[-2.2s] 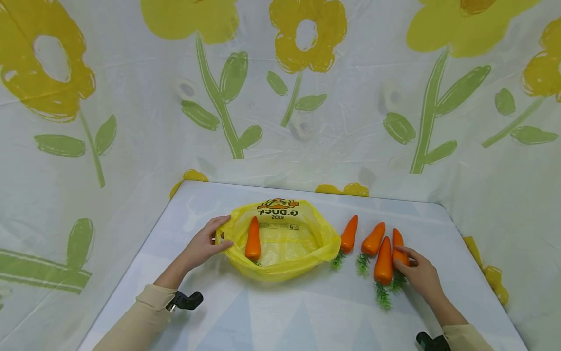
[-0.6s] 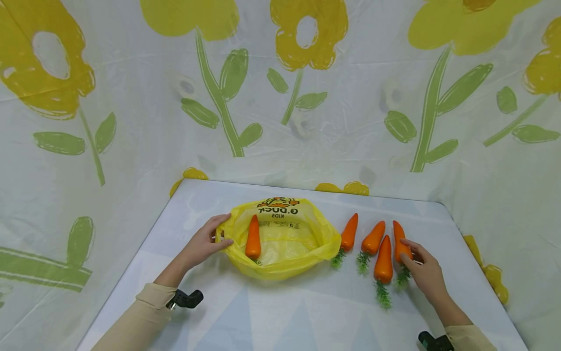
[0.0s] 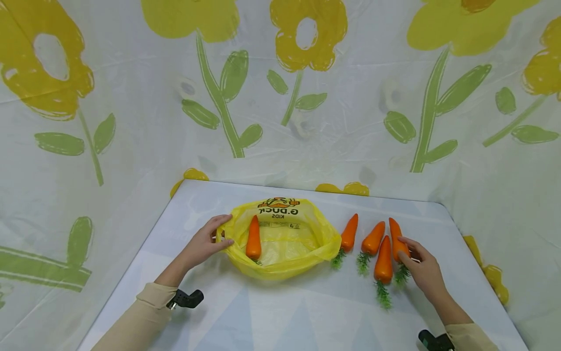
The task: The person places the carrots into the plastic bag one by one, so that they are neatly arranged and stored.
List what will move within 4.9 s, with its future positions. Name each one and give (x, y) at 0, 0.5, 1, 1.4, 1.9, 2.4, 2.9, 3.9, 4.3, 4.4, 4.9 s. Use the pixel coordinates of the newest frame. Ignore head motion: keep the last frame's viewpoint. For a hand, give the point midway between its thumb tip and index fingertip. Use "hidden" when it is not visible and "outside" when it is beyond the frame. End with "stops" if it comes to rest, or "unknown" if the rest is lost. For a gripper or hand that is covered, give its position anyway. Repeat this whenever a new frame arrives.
orange toy carrot: (398, 242) (394, 241) (389, 241) (386, 240) (379, 240) (374, 239) (370, 239) (359, 237) (353, 235) (352, 235) (344, 234)
right hand: (398, 245) (395, 244) (390, 244) (387, 244) (381, 244) (376, 245) (372, 245) (361, 243) (358, 242) (357, 242) (351, 242)

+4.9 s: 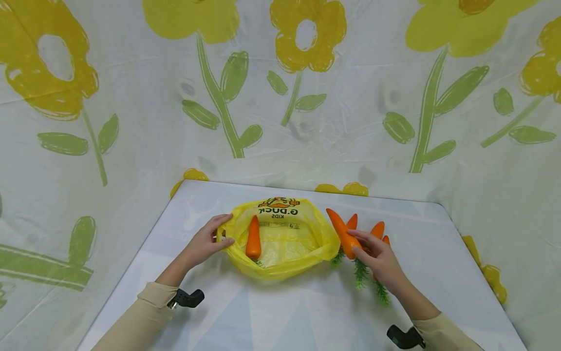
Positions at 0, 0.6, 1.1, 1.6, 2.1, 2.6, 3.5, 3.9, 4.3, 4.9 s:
orange toy carrot: (344, 234) (331, 234) (321, 232) (315, 231) (310, 230) (304, 227) (294, 223) (290, 221) (286, 221) (280, 221)
right hand: (350, 242) (336, 241) (324, 238) (318, 236) (312, 233) (305, 231) (294, 226) (289, 223) (284, 222) (276, 223)

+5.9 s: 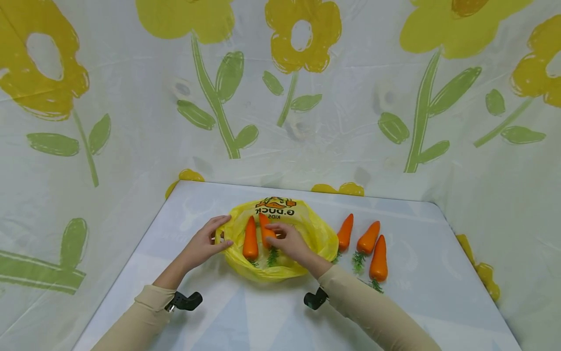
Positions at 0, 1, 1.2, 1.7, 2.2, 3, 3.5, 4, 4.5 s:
right hand: (262, 234) (257, 244) (256, 245) (256, 243) (260, 242) (270, 237) (275, 236) (284, 234) (291, 233)

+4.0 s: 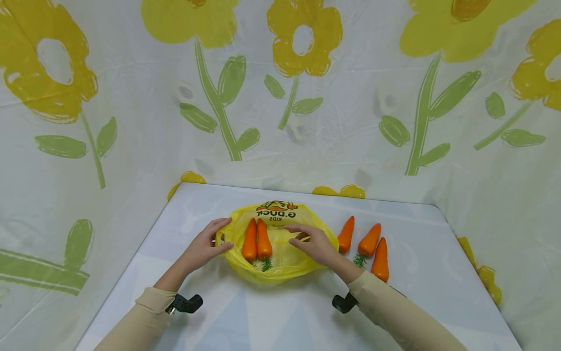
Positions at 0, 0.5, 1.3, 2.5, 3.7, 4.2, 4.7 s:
right hand: (285, 236) (292, 235) (306, 229) (325, 227) (346, 233) (356, 237) (365, 238)

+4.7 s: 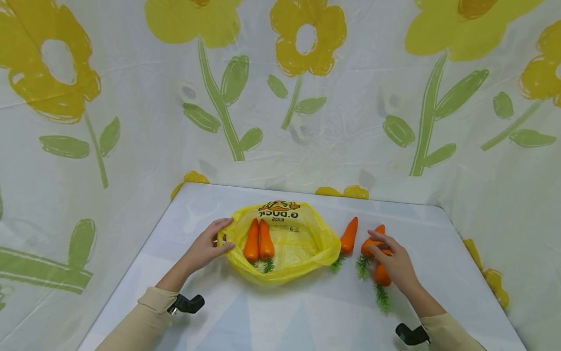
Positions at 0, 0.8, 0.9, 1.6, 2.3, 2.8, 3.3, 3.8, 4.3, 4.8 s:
orange toy carrot: (383, 267) (383, 267) (383, 267) (383, 267) (382, 265) (388, 258) (389, 257) (391, 255) (391, 250) (389, 247)
right hand: (369, 240) (382, 246) (383, 248) (382, 262) (378, 265) (384, 262) (386, 261) (388, 259) (389, 255) (388, 252)

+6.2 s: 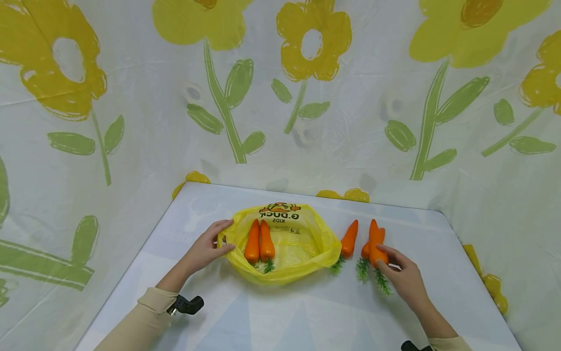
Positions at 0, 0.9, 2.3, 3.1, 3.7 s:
orange toy carrot: (377, 246) (371, 244) (359, 240) (345, 240) (331, 239)
right hand: (376, 252) (371, 254) (361, 253) (349, 253) (334, 252)

